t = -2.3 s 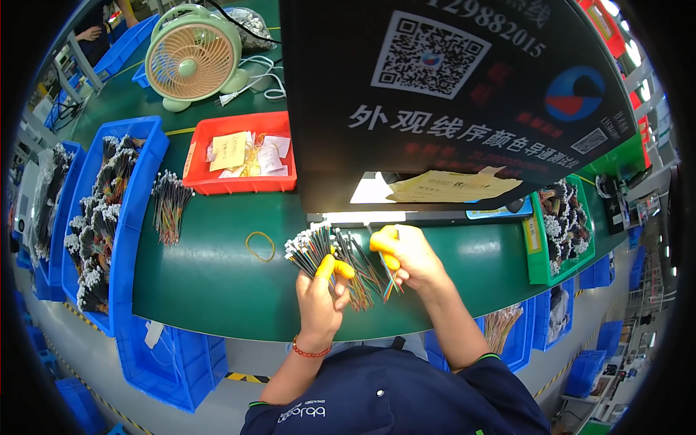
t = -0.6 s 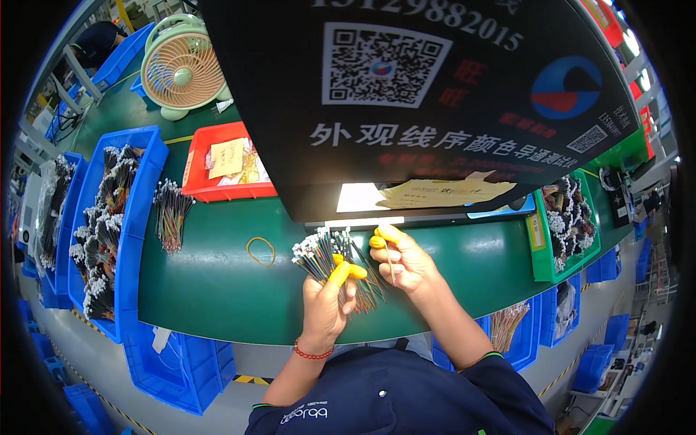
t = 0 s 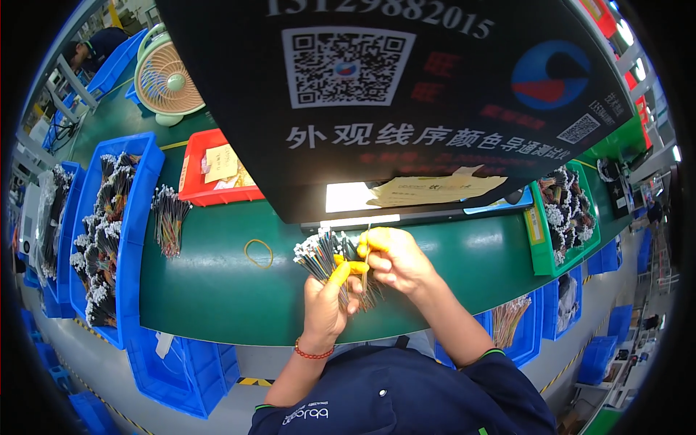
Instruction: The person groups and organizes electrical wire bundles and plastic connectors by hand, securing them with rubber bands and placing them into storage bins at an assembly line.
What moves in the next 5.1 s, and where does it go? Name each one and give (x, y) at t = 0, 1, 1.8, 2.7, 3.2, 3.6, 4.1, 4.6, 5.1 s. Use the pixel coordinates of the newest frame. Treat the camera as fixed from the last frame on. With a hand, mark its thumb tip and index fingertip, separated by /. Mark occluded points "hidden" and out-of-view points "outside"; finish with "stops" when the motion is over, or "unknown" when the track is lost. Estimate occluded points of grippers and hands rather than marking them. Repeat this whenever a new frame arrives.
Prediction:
single wire with white connector: hidden hidden hidden hidden (353, 247) (381, 257) hidden hidden hidden
single wire with white connector: hidden hidden hidden hidden hidden hidden (370, 264) (383, 253) hidden
right hand: (366, 239)/(361, 248) (378, 226)/(368, 236) (377, 224)/(371, 235) (377, 222)/(367, 232) (358, 248)/(353, 249) (378, 222)/(371, 234) (366, 239)/(361, 249) (379, 221)/(370, 231) (364, 240)/(360, 240)

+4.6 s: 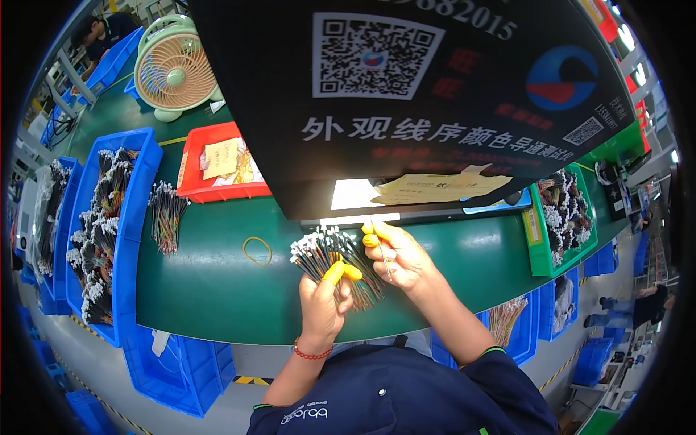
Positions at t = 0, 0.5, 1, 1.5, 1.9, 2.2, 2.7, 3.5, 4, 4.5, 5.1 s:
single wire with white connector: hidden hidden hidden hidden (354, 251) (382, 252) hidden hidden hidden hidden hidden
left hand: (338, 265)/(340, 260) (342, 264)/(345, 260) (339, 262)/(344, 257) (342, 266)/(344, 260) (344, 264)/(347, 259) (345, 265)/(349, 260) (343, 265)/(351, 263) (347, 263)/(349, 257) (346, 263)/(349, 257) (351, 268)/(354, 261) (342, 264)/(346, 262)
right hand: (379, 220)/(369, 230) (363, 238)/(358, 238) (376, 224)/(367, 234) (374, 222)/(368, 231) (356, 244)/(354, 249) (376, 223)/(370, 231) (359, 245)/(353, 248) (369, 241)/(361, 240) (379, 223)/(372, 231) (353, 252)/(350, 248) (377, 221)/(370, 232)

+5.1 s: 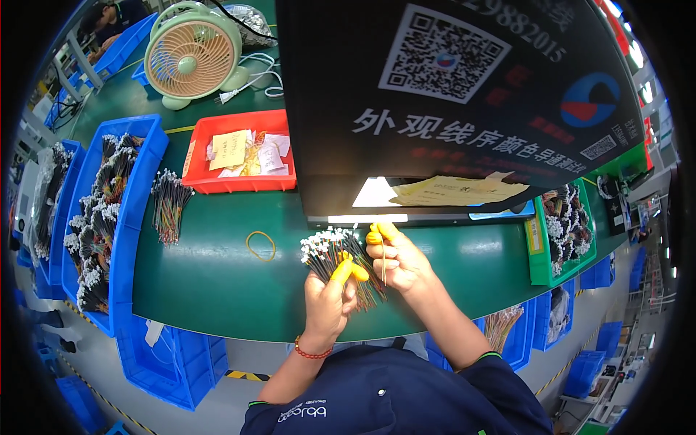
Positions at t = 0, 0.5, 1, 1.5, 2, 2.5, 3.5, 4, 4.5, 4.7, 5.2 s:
single wire with white connector: hidden hidden hidden hidden hidden hidden hidden (353, 254) (385, 253) (385, 256) hidden
right hand: (383, 221)/(375, 232) (378, 229)/(370, 237) (372, 236)/(364, 240) (385, 221)/(377, 233) (364, 243)/(360, 248) unknown

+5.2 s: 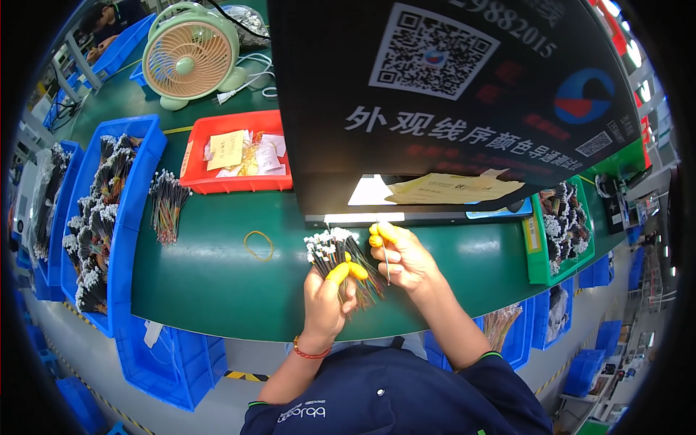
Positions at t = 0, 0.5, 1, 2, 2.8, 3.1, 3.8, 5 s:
bundle of wires with white connectors: (326, 259) (327, 258) (325, 260) (328, 258) (326, 259) (324, 259) (326, 260) (345, 250)
left hand: (343, 264)/(350, 260) (345, 263)/(351, 257) (346, 263)/(350, 257) (347, 264)/(352, 259) (348, 265)/(353, 259) (348, 264)/(351, 261) (342, 264)/(348, 259) (365, 251)/(366, 249)
right hand: (382, 224)/(376, 234) (361, 246)/(359, 242) (378, 228)/(373, 239) (364, 247)/(359, 249) (359, 250)/(354, 249) (382, 225)/(376, 232) (381, 223)/(374, 233) (405, 210)/(391, 216)

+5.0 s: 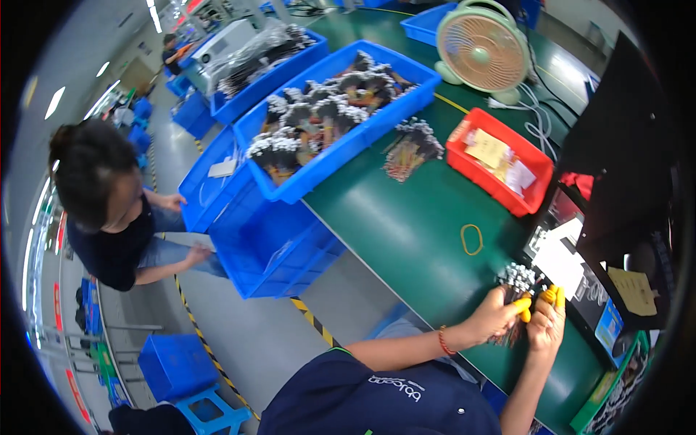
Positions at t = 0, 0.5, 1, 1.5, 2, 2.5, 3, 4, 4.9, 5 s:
bundle of wires with white connectors: (514, 288) (529, 284) (518, 293) (507, 283) stops
left hand: (527, 299)/(526, 299) (541, 295)/(545, 273) (523, 311)/(532, 297) (518, 296)/(522, 297) (512, 294)/(516, 294) stops
right hand: (561, 291)/(553, 288) (562, 302)/(544, 288) (538, 306)/(530, 294) (534, 296)/(531, 292) (548, 285)/(539, 289) (552, 288)/(543, 290) (546, 286)/(539, 292) (551, 287)/(541, 291) (549, 286)/(541, 291) (545, 289)/(536, 292)

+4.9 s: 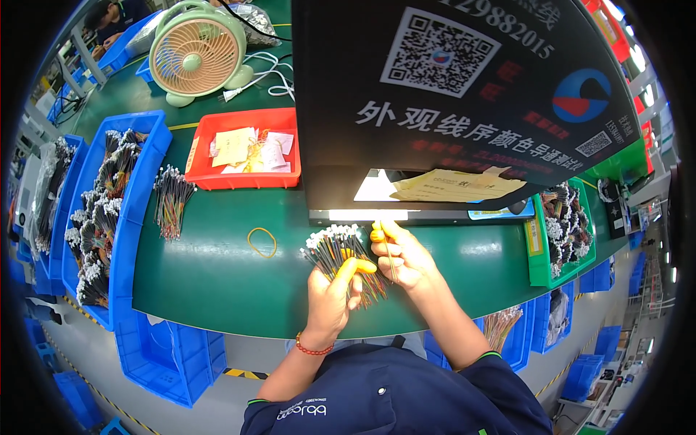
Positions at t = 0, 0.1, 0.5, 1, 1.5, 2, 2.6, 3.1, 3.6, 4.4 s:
bundle of wires with white connectors: (329, 256) (328, 256) (329, 257) (327, 257) (324, 256) (320, 256) (323, 257) (328, 255) (312, 257) (284, 271)
right hand: (386, 219)/(380, 231) (381, 227)/(374, 236) (380, 225)/(375, 235) (367, 238)/(367, 243) (382, 230)/(369, 236) (383, 227)/(372, 235) (375, 244)/(374, 237) (384, 222)/(376, 232) (390, 221)/(383, 231) (388, 218)/(376, 226)

